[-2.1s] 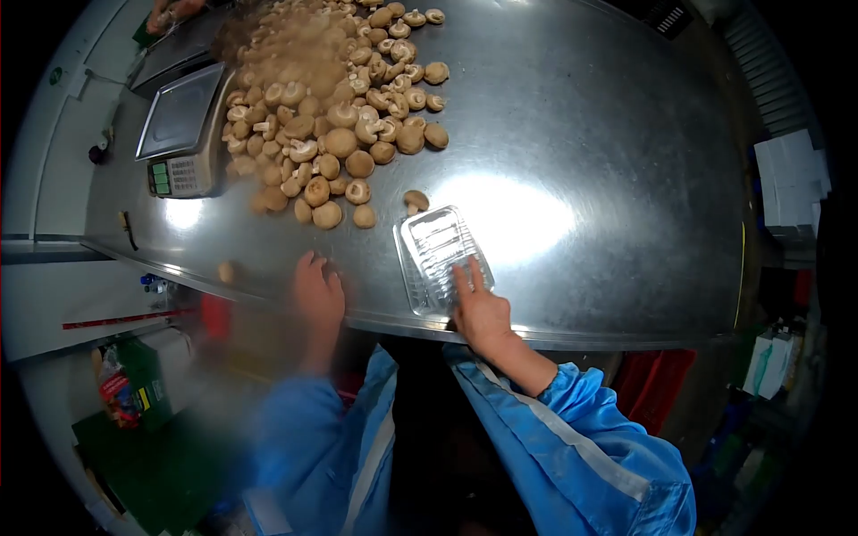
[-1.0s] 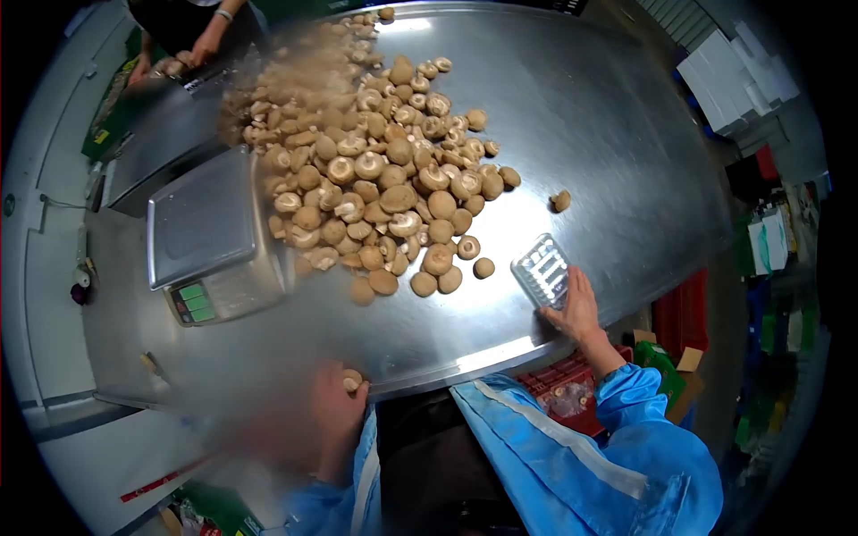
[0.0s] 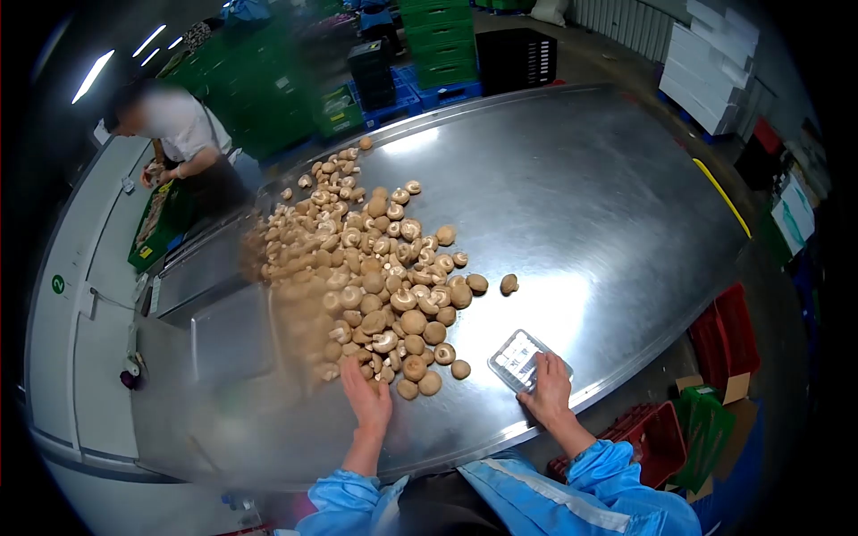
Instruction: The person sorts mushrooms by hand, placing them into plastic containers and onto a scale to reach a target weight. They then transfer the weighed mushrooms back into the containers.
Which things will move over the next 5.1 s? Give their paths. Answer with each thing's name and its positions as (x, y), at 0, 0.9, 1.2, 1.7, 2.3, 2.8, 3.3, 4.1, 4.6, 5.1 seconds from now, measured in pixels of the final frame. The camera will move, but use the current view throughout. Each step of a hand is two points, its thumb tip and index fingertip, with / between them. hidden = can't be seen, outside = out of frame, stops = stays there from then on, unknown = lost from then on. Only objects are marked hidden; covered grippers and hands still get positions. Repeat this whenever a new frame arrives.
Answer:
clear plastic tray: hidden (398, 445) (410, 445) (378, 371) (348, 387) (249, 350) (234, 346) stops
bunch of brown mushrooms: hidden hidden hidden (377, 355) (347, 381) (248, 344) (235, 343) stops
white-stemmed brown mushroom: hidden hidden hidden hidden hidden (257, 384) (257, 384) (244, 393) (259, 422) (305, 413)
white-stemmed brown mushroom: hidden hidden hidden hidden hidden hidden (280, 392) (264, 392) (340, 398) (381, 413)
left hand: (383, 383)/(356, 358) (364, 434)/(371, 432) (376, 454)/(381, 448) (351, 376)/(356, 371) (326, 406)/(328, 393) (232, 372)/(233, 361) (222, 371)/(216, 361) (236, 400)/(226, 380) (265, 428)/(247, 413) (325, 428)/(300, 407)
right hand: (522, 395)/(540, 358) (407, 427)/(404, 420) (434, 450)/(437, 433) (405, 359)/(400, 356) (384, 388)/(381, 384) (274, 350)/(277, 335) (254, 350)/(258, 321) (233, 396)/(239, 376) (314, 410)/(310, 386) (382, 406)/(377, 378)

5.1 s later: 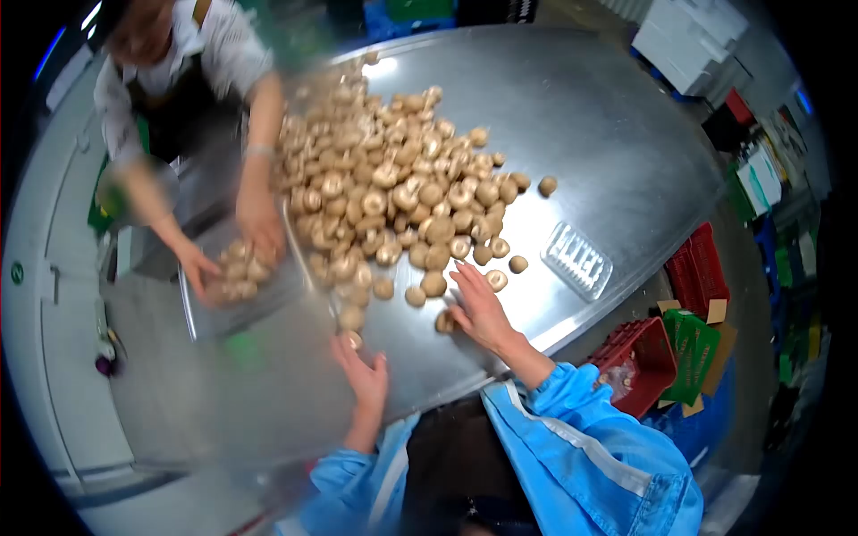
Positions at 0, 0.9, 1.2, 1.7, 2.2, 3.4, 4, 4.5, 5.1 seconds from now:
clear plastic tray: hidden hidden hidden hidden hidden (516, 344) (482, 335) (512, 336) (507, 337)
left hand: (379, 355)/(345, 335) (398, 255)/(250, 127) unknown
right hand: (460, 306)/(458, 271) (570, 290)/(588, 246) (570, 291)/(588, 246) (570, 285)/(586, 247) (568, 291)/(587, 246) (532, 372)/(517, 318) (520, 331)/(509, 330) (542, 317)/(534, 316) (540, 318)/(532, 315)

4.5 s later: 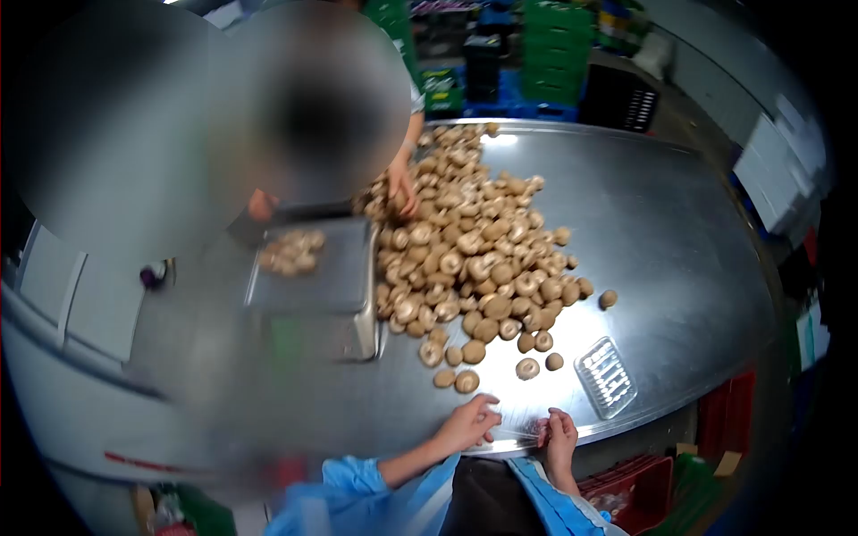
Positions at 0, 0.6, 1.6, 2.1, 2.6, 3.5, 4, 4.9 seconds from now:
clear plastic tray: (520, 421) (516, 420) (498, 428) (500, 424) (503, 427) (530, 367) (513, 313) (388, 301)
bunch of brown mushrooms: hidden hidden hidden hidden hidden (515, 324) (510, 297) (391, 280)
round brown mushroom: (444, 378) (444, 378) (444, 378) (444, 375) (468, 381) hidden hidden hidden
left hand: (498, 418)/(497, 405) (494, 416)/(492, 404) (409, 349)/(401, 331) (438, 366)/(435, 346) (470, 389)/(466, 375) (506, 372)/(505, 368) (486, 321)/(490, 315) (350, 310)/(346, 293)
right hand: (554, 415)/(548, 411) (553, 415)/(547, 410) (545, 423)/(543, 421) (545, 423)/(543, 421) (547, 421)/(544, 418) (562, 341)/(556, 340) (547, 298)/(537, 308) (431, 297)/(434, 284)

